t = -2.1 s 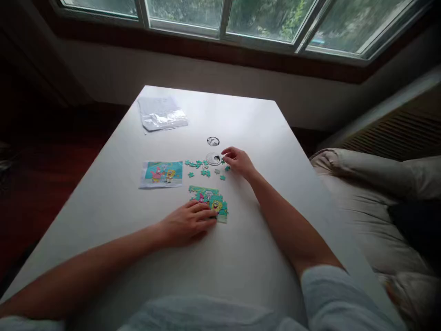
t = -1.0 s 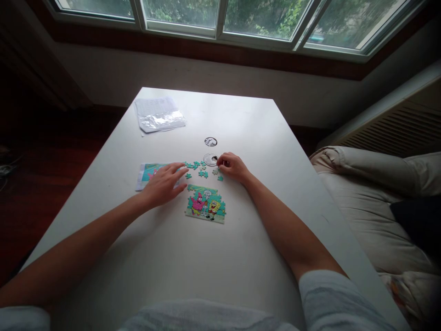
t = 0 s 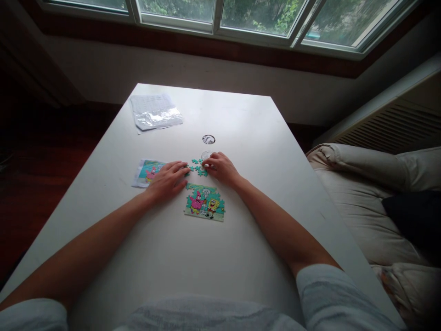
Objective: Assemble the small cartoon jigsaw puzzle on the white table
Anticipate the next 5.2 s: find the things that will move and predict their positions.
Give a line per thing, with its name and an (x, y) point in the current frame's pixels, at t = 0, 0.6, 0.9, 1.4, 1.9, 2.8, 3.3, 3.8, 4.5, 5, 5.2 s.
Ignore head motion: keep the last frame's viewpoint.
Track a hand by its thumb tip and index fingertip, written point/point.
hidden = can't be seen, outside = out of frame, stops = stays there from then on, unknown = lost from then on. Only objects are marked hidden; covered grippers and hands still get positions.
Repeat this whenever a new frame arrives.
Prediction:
pale green jigsaw piece: (203, 165) (204, 168) (196, 171) (192, 177) (191, 176) (191, 176) (189, 183) (184, 206) (184, 209) hidden hidden
left hand: (186, 181)/(193, 171) (186, 179)/(192, 172) (184, 174)/(187, 174) (191, 179)/(189, 178) (190, 178)/(188, 178) (189, 177)/(187, 176) (186, 185)/(191, 184) (182, 210)/(186, 206) (179, 212)/(182, 214) (182, 216)/(186, 216) (182, 218)/(187, 218)
right hand: (206, 168)/(203, 168) (207, 169)/(205, 170) (198, 172)/(196, 167) (196, 174)/(195, 172) (194, 177)/(194, 177) (195, 176)/(195, 176) (198, 170)/(199, 174) (200, 167)/(201, 170) (206, 160)/(207, 164) (218, 150)/(218, 155) (219, 150)/(219, 155)

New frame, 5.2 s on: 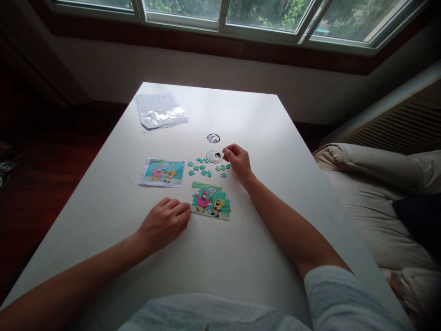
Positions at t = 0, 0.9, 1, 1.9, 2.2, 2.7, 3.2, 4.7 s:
left hand: (188, 216)/(192, 216) (189, 218)/(197, 213) (190, 219)/(196, 215) (192, 226)/(198, 224) (190, 222)/(196, 221) (189, 219)/(195, 216) (191, 225)/(195, 224) (191, 225)/(195, 224)
right hand: (224, 149)/(225, 154) (218, 157)/(217, 160) (221, 155)/(220, 157) (234, 154)/(233, 154) (232, 167)/(227, 165) (232, 167)/(229, 166) (233, 170)/(232, 169) (229, 171)/(227, 168)

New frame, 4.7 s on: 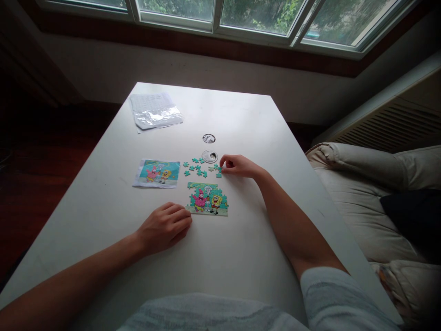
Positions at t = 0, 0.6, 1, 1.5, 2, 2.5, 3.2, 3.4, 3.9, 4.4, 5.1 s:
partly assembled cartoon jigsaw puzzle: (208, 200) (208, 200) (209, 199) (203, 202) (202, 200) (204, 198) (206, 197) (206, 197) (206, 197) (205, 197) (195, 195)
left hand: (186, 226)/(191, 225) (187, 227)/(193, 224) (187, 227)/(194, 223) (186, 224)/(192, 222) (185, 222)/(192, 220) (186, 224)/(192, 221) (185, 233)/(192, 231) (185, 235)/(188, 237) (187, 231)/(191, 231) (186, 225)/(197, 218) (183, 216)/(188, 215)
right hand: (224, 172)/(222, 168) (224, 174)/(219, 170) (225, 174)/(221, 170) (223, 173)/(220, 168) (224, 168)/(223, 167) (211, 171)/(211, 169) (211, 171)/(210, 168) (211, 171)/(210, 170) (212, 171)/(212, 170) (208, 167)/(204, 162) (206, 167)/(206, 163)

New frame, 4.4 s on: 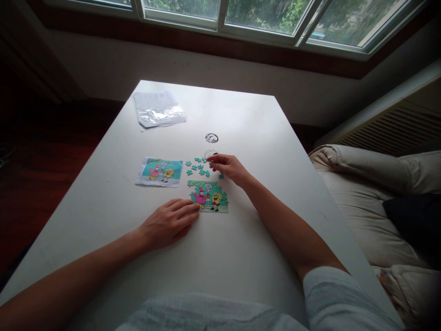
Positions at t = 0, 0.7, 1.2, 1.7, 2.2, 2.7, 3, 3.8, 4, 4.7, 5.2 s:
partly assembled cartoon jigsaw puzzle: (208, 197) (198, 194) (195, 193) (194, 193) (193, 194) (194, 195) (191, 197) stops
pale green jigsaw piece: (209, 163) (207, 170) (206, 177) (216, 199) (214, 204) (215, 207) hidden hidden hidden hidden hidden
left hand: (189, 223)/(199, 217) (185, 215)/(191, 214) (196, 226)/(206, 211) (198, 227)/(206, 210) (197, 227)/(206, 211) (196, 225)/(206, 213) (200, 233)/(211, 221) (204, 240)/(215, 223) (203, 238)/(213, 223) (202, 237)/(213, 222) (200, 235)/(212, 221)
right hand: (211, 166)/(208, 161) (210, 166)/(209, 163) (208, 179)/(208, 178) (220, 203)/(219, 204) (217, 203)/(217, 204) (222, 191)/(222, 193) (225, 173)/(224, 168) (224, 174)/(223, 170) (224, 174)/(224, 172) (215, 172)/(213, 171) (220, 174)/(218, 171)

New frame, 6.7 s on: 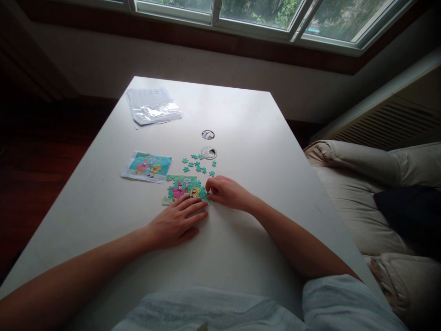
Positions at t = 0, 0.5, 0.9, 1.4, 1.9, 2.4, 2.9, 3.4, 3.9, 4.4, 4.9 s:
partly assembled cartoon jigsaw puzzle: (186, 191) (186, 190) (187, 190) (188, 191) (200, 195) (205, 195) (206, 195) (206, 194) stops
left hand: (198, 229)/(208, 217) (197, 229)/(208, 216) (196, 228)/(208, 217) (192, 219)/(199, 211) (196, 230)/(206, 220) (197, 227)/(206, 215) (196, 228)/(206, 215) (196, 229)/(206, 215) (194, 230)/(203, 217) stops
right hand: (210, 197)/(209, 194) (209, 197)/(210, 194) (209, 197)/(214, 197) (217, 166)/(216, 161) (218, 166)/(216, 163) (210, 163)/(206, 161) (202, 160)/(199, 160) (198, 168)/(195, 164) (198, 169)/(196, 168) (199, 168)/(203, 170) (200, 170)/(198, 169)

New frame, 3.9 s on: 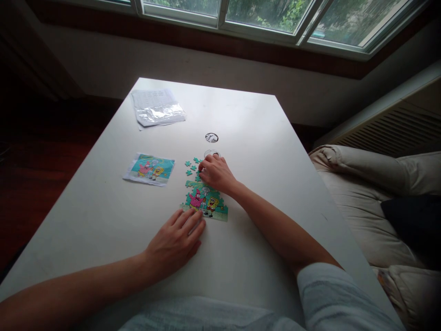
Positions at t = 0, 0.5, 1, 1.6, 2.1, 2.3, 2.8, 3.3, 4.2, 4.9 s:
turquoise jigsaw piece: (201, 172) (203, 173) (202, 173) (203, 172) (200, 171) (201, 169) (200, 171) (202, 172) (185, 194) (186, 192)
right hand: (201, 174)/(200, 172) (203, 172)/(206, 174) (203, 174)/(202, 173) (204, 175)/(204, 172) (200, 173)/(199, 172) (202, 171)/(201, 169) (200, 172)/(200, 172) (202, 173)/(200, 172) (185, 196)/(185, 196) (186, 194)/(188, 194)

